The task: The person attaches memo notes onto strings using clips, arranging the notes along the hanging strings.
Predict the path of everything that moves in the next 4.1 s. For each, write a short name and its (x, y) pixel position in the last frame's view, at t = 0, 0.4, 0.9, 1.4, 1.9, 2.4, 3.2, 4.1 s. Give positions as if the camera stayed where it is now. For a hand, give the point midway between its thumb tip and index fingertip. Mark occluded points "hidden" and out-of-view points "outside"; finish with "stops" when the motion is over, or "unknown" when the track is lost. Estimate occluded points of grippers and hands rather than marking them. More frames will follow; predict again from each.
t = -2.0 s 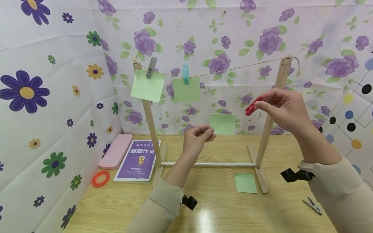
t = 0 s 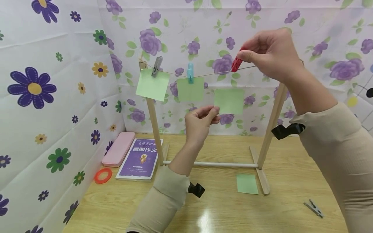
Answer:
green memo note: (228, 102) (227, 96) (227, 93) (227, 92) stops
red clothespin: (238, 61) (233, 68) (232, 70) (231, 72) (231, 73) stops
left hand: (215, 108) (213, 103) (214, 101) (214, 100) (214, 100) (214, 100) (213, 101) (216, 111)
right hand: (236, 56) (231, 60) (230, 63) (227, 67) (227, 69) (226, 70) (225, 67) (269, 94)

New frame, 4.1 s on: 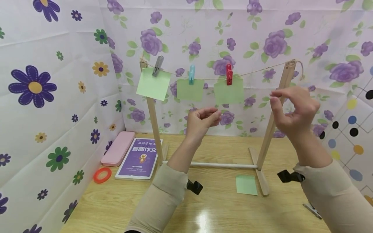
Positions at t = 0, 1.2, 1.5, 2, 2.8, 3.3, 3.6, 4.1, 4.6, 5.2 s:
green memo note: (247, 185) (247, 185) (247, 185) (247, 185) (248, 183) (245, 191) (244, 191) (243, 184) (242, 170) (242, 155)
gray clothespin: (312, 210) hidden hidden hidden (312, 207) (307, 204) (302, 201) (300, 190) (299, 177) (298, 162)
left hand: (217, 112) (219, 168) (220, 171) (223, 174) (238, 180) (236, 189) (232, 193) (231, 186) (232, 171) (232, 156)
right hand: (270, 95) (273, 167) (281, 176) (294, 188) (298, 202) (296, 200) (293, 196) (291, 186) (291, 176) (292, 162)

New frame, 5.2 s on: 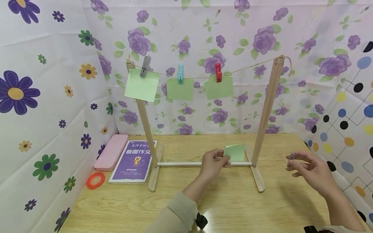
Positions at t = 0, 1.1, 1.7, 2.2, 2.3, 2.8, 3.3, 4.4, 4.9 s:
green memo note: (234, 153) (242, 138) (245, 127) (249, 120) (249, 119) (249, 113) (248, 105) (254, 93) (255, 91)
gray clothespin: (291, 157) (288, 127) (289, 111) (293, 95) (293, 90) (294, 69) (279, 51) (261, 64) (259, 68)
left hand: (226, 154) (231, 140) (234, 130) (238, 125) (236, 124) (234, 119) (234, 113) (239, 102) (240, 100)
right hand: (285, 158) (287, 126) (290, 109) (294, 91) (294, 86) (295, 65) (281, 45) (258, 55) (257, 59)

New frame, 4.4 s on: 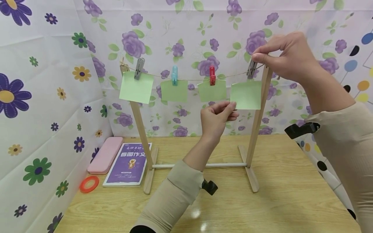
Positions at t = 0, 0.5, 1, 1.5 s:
right hand: (249, 59) (248, 62) (247, 65) (245, 66)

